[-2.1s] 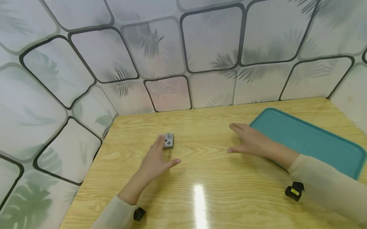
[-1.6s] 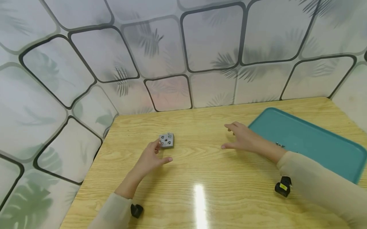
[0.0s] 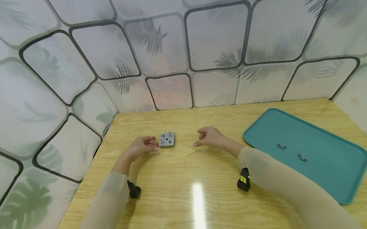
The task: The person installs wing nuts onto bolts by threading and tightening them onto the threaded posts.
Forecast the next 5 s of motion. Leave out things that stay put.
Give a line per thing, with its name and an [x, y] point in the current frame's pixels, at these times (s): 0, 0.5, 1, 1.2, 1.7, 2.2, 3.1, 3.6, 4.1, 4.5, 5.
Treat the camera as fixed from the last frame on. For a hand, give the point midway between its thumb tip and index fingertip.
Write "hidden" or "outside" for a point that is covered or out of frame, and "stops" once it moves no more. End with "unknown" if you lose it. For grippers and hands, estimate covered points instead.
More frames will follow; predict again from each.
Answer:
square metal plate with threaded posts: [167, 139] [167, 139] [167, 139] [167, 139] [168, 140] [171, 141] [177, 141] [182, 142] [187, 142] [192, 144] [202, 146]
left hand: [157, 143] [158, 143] [160, 142] [161, 141] [163, 140] [165, 141] [170, 142] [175, 142] [181, 143] [185, 144] [196, 147]
right hand: [196, 138] [186, 139] [177, 140] [175, 139] [175, 140] [177, 140] [183, 141] [188, 142] [193, 143] [198, 144] [209, 146]

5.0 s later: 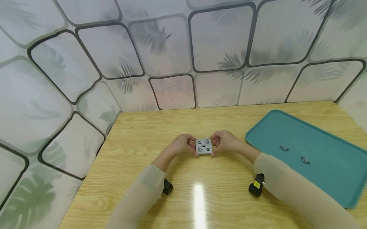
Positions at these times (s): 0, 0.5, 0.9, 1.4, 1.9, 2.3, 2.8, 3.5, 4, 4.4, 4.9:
square metal plate with threaded posts: [204, 147] [210, 150] [216, 152] [219, 153] [223, 156] [225, 156] [227, 158] stops
left hand: [198, 147] [204, 150] [209, 152] [212, 153] [216, 157] [218, 157] [220, 160] stops
right hand: [211, 147] [218, 150] [224, 153] [227, 154] [231, 157] [233, 157] [235, 159] [238, 155] [247, 151] [256, 152] [271, 154]

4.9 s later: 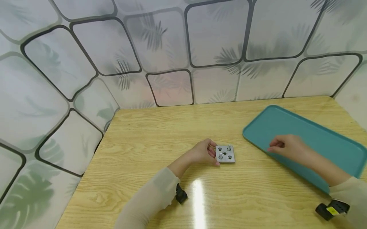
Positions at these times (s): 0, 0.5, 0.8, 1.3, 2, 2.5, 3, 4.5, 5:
metal wing nut: [301, 154] [301, 154] [301, 154] [301, 154] [302, 153] [298, 152] [279, 151] hidden [221, 153]
right hand: [268, 149] [286, 148] [297, 149] [306, 155] [304, 156] [299, 154] [280, 153] unknown

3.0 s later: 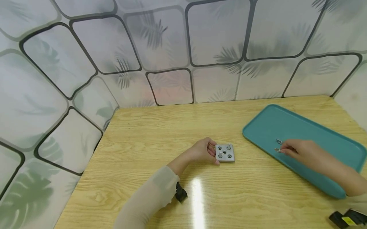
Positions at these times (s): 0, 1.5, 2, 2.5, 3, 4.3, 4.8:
metal wing nut: [279, 150] hidden [221, 152] stops

